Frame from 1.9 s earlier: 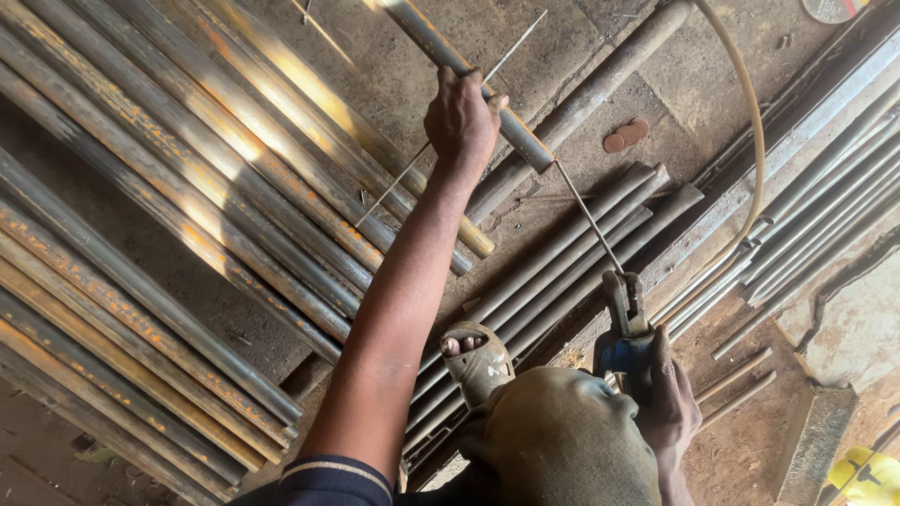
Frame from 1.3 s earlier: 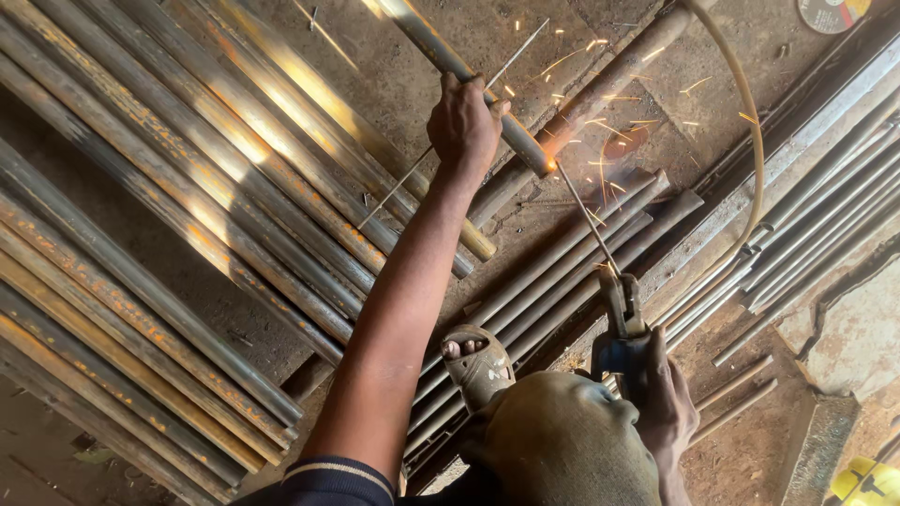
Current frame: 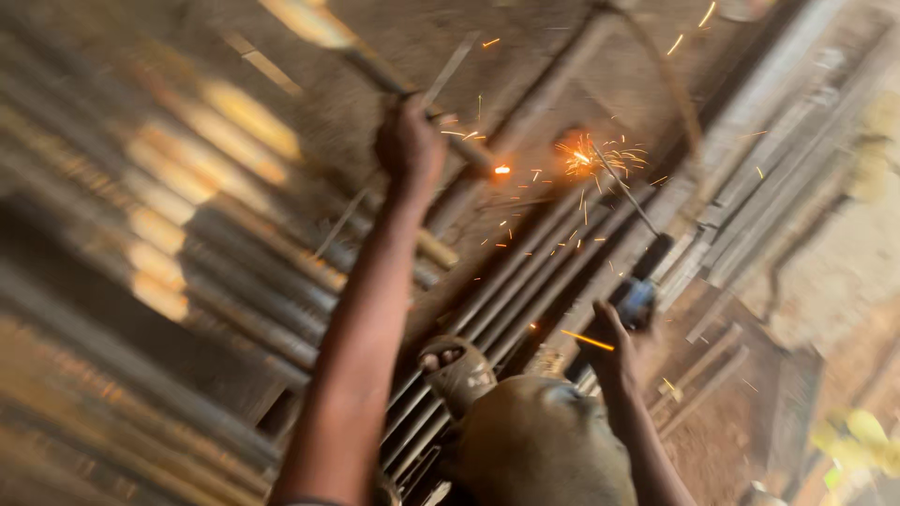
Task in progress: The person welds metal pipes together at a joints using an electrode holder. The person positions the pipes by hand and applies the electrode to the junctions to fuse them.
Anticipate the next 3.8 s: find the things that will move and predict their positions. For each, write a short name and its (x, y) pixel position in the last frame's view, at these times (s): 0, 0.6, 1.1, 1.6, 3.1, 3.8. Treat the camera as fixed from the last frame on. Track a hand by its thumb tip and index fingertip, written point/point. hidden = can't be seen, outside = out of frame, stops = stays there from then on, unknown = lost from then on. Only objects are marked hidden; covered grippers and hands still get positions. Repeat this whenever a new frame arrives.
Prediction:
blue electrode holder with electrode: (637, 295) (617, 294) (630, 284) stops
thin filler rod: (397, 143) (448, 124) (346, 203) (327, 240) (425, 157) (460, 295)
rusty steel pipe: (380, 73) (415, 22) (589, 15) stops
rusty steel pipe: (302, 152) (302, 152) (302, 152) (245, 112) (415, 78) (416, 80)
small rusty metal disc: hidden hidden hidden (588, 139) (531, 171) (529, 172)
left hand: (451, 114)/(424, 97) (491, 115)/(479, 101) (392, 179)/(373, 163) (381, 228)/(346, 202) (471, 139)/(458, 107) (480, 279)/(475, 269)
right hand: (599, 307)/(621, 304) (608, 288)/(624, 290) (578, 181)/(587, 154) (577, 162)/(568, 147) (529, 181)/(532, 163) (522, 182)/(529, 165)

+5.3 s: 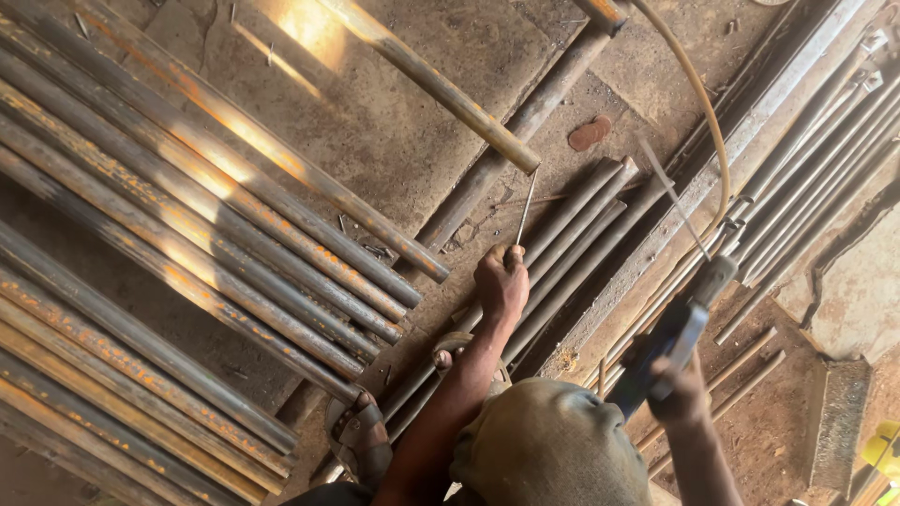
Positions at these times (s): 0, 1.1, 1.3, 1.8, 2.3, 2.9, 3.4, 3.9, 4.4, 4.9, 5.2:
blue electrode holder with electrode: (681, 330) (607, 324) (607, 327) (606, 326) (625, 324) (626, 327) (620, 317) stops
thin filler rod: (512, 260) (511, 260) (512, 261) (513, 259) (524, 259) (456, 121) stops
rusty steel pipe: (429, 80) (429, 80) (429, 80) (429, 80) (429, 80) (444, 77) (460, 72) (447, 60) stops
left hand: (515, 246)/(521, 256) (512, 246)/(516, 255) (515, 248)/(515, 261) (513, 243)/(507, 260) (529, 241)/(527, 250) (494, 114)/(461, 89) (511, 97)/(475, 69) (509, 88)/(487, 75) (516, 100)/(485, 82) (509, 98)/(479, 70) (518, 100)/(483, 78)
right hand: (658, 355)/(657, 317) (616, 353)/(641, 328) (616, 354)/(642, 327) (611, 362)/(640, 323) (619, 350)/(666, 331) (628, 353)/(665, 334) (607, 354)/(657, 323) (593, 368)/(643, 329) (578, 375)/(643, 333) (619, 360)/(649, 330) (571, 367)/(649, 322)

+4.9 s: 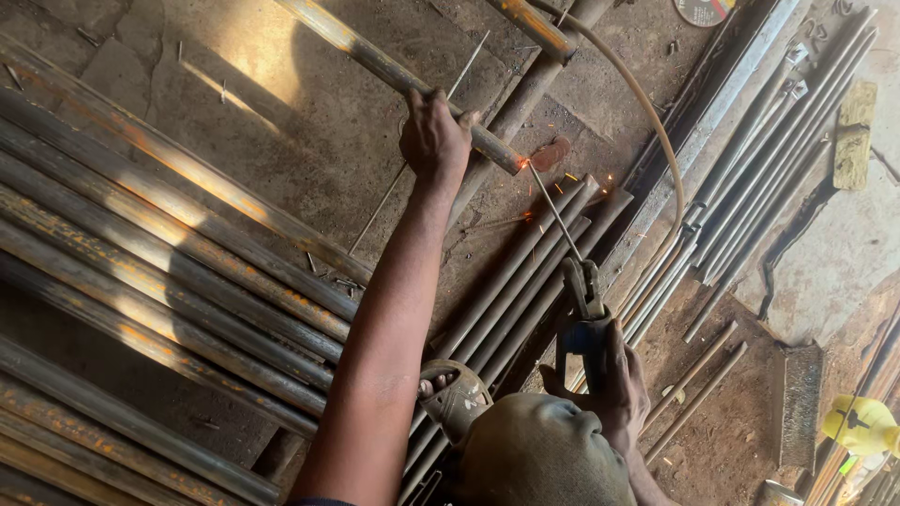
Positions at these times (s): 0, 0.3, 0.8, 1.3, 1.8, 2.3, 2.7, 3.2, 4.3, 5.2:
blue electrode holder with electrode: (589, 326) (587, 326) (599, 329) (610, 272) (601, 263) stops
thin filler rod: (419, 143) (419, 144) (415, 145) (422, 129) (259, 284) (310, 238) (368, 194) (384, 185) (402, 177) (460, 275)
rusty steel pipe: (402, 82) (398, 82) (400, 85) (457, 66) (513, 53) stops
rusty steel pipe: (197, 171) (197, 171) (197, 171) (197, 171) (197, 171) (257, 167) (311, 138) (345, 124) (368, 115) (372, 113)
small rusty metal disc: hidden hidden hidden hidden hidden (551, 143) (513, 216) (483, 203) (484, 187) (485, 184)
left hand: (467, 117)/(435, 91) (475, 118)/(439, 98) (468, 114)/(436, 95) (453, 118)/(433, 94) (314, 253)/(256, 240) (350, 207)/(321, 197) (397, 184)/(378, 161) (419, 169)/(403, 155) (436, 159)/(420, 149) (464, 263)/(471, 267)
right hand: (594, 363)/(618, 332) (548, 376)/(618, 325) (575, 351)/(633, 329) (599, 278)/(624, 274) (555, 206)/(578, 188) (534, 153)/(531, 154) (528, 213)/(521, 210) (478, 214)/(487, 190) (475, 195)/(486, 175) (479, 190)/(488, 172)

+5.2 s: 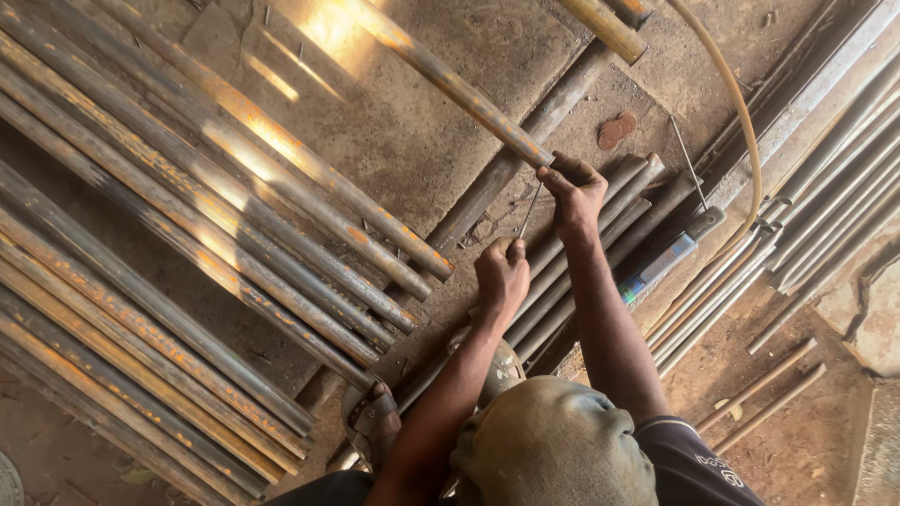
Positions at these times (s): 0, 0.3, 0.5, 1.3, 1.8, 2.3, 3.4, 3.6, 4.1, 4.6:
blue electrode holder with electrode: (671, 256) (671, 256) (671, 256) (639, 341) (625, 331) (625, 328) (642, 327) (647, 330) (638, 329) (630, 321)
thin filler rod: (512, 256) (520, 254) (518, 257) (528, 259) (527, 258) (524, 259) (538, 256) (493, 162) (484, 113) (474, 120)
rusty steel pipe: (447, 82) (444, 84) (444, 84) (444, 84) (444, 84) (444, 84) (444, 84) (444, 84) (460, 76) (470, 70)
left hand: (518, 244)/(524, 250) (523, 242)/(529, 248) (522, 244)/(526, 251) (529, 244)/(533, 251) (529, 243)/(534, 252) (527, 249)/(528, 255) (551, 243)/(545, 255) (514, 153)/(491, 140) (510, 108)/(486, 89) (523, 97)/(485, 72)
right hand: (543, 171)/(554, 154) (594, 207)/(621, 187) (643, 263)/(679, 269) (620, 378)/(679, 341) (619, 370)/(657, 336) (633, 368)/(648, 337) (640, 354)/(678, 330) (637, 358)/(685, 336) (634, 363)/(671, 334) (621, 359)/(660, 325)

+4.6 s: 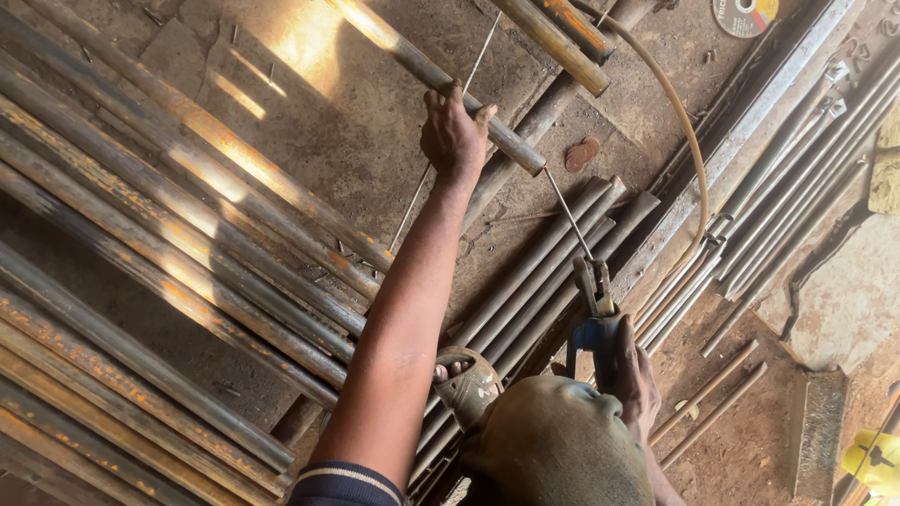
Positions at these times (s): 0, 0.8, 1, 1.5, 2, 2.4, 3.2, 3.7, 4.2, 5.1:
blue electrode holder with electrode: (600, 323) (599, 322) (598, 321) (595, 323) (638, 315) (619, 288) stops
thin filler rod: (444, 132) (446, 131) (446, 132) (445, 135) (448, 136) (450, 132) (318, 243) (345, 249) (376, 214) (431, 167)
rusty steel pipe: (440, 84) (438, 80) (438, 79) (435, 80) (432, 82) (433, 77) (529, 50) stops
rusty steel pipe: (232, 148) (232, 148) (232, 148) (232, 148) (232, 148) (232, 148) (232, 148) (207, 142) (331, 117) (406, 87)
small rusty metal disc: hidden hidden hidden hidden hidden hidden (581, 155) (567, 207) (540, 228) (521, 185)
left hand: (491, 110)/(455, 86) (492, 109)/(455, 84) (494, 109)/(456, 83) (492, 110)/(457, 84) (493, 115)/(455, 88) (492, 113)/(466, 82) (366, 225)/(336, 184) (381, 215)/(323, 194) (421, 177)/(391, 151) (476, 146)/(455, 119)
right hand: (593, 360)/(629, 326) (605, 358)/(626, 321) (591, 367)/(626, 330) (579, 359)/(636, 327) (592, 327)/(677, 302) (612, 293)/(641, 275) (572, 167)/(574, 159) (567, 203)/(567, 212) (543, 233)/(549, 231) (513, 192)/(523, 175)

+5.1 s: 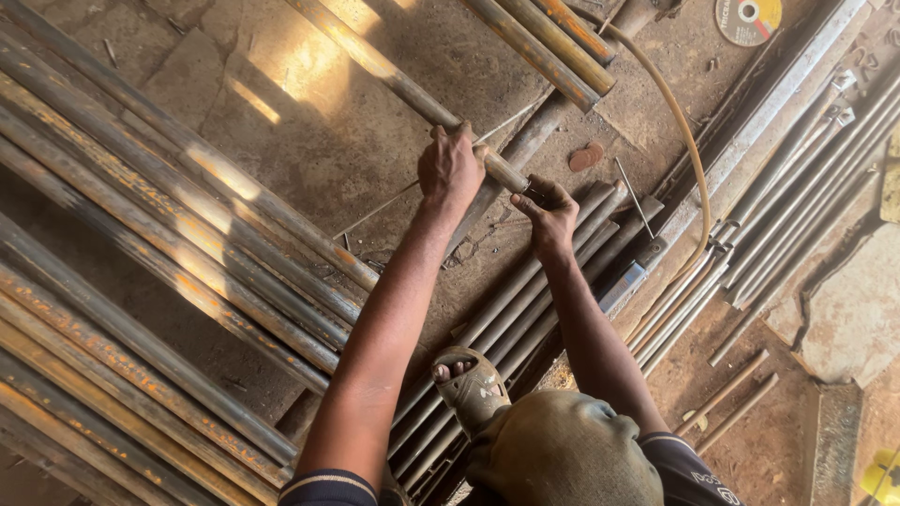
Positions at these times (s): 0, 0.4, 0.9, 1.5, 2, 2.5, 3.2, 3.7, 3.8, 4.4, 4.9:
blue electrode holder with electrode: (622, 287) (622, 287) (622, 287) (622, 287) (618, 296) (645, 350) (596, 338) (597, 339) (594, 340) (594, 336) (621, 339)
thin filler rod: (436, 171) (465, 219) (489, 297) (499, 274) (504, 274) (502, 272) (503, 272) (506, 273) (506, 273) (505, 273) (480, 201)
left hand: (481, 151)/(460, 125) (488, 215)/(466, 179) (503, 276)/(502, 272) (504, 259)/(508, 261) (507, 260)/(514, 266) (504, 260)/(510, 262) (505, 261)/(511, 261) (507, 262)/(513, 264) (507, 261)/(511, 265) (506, 263)/(507, 269) (493, 193)/(491, 203)
right hand: (518, 197)/(528, 180) (515, 198)/(526, 182) (524, 192)/(531, 184) (529, 202)/(553, 176) (612, 289)/(611, 307) (603, 385)/(667, 345) (599, 375)/(626, 329) (600, 374)/(628, 329) (570, 383)/(625, 339) (592, 371)/(632, 337) (567, 374)/(654, 342)

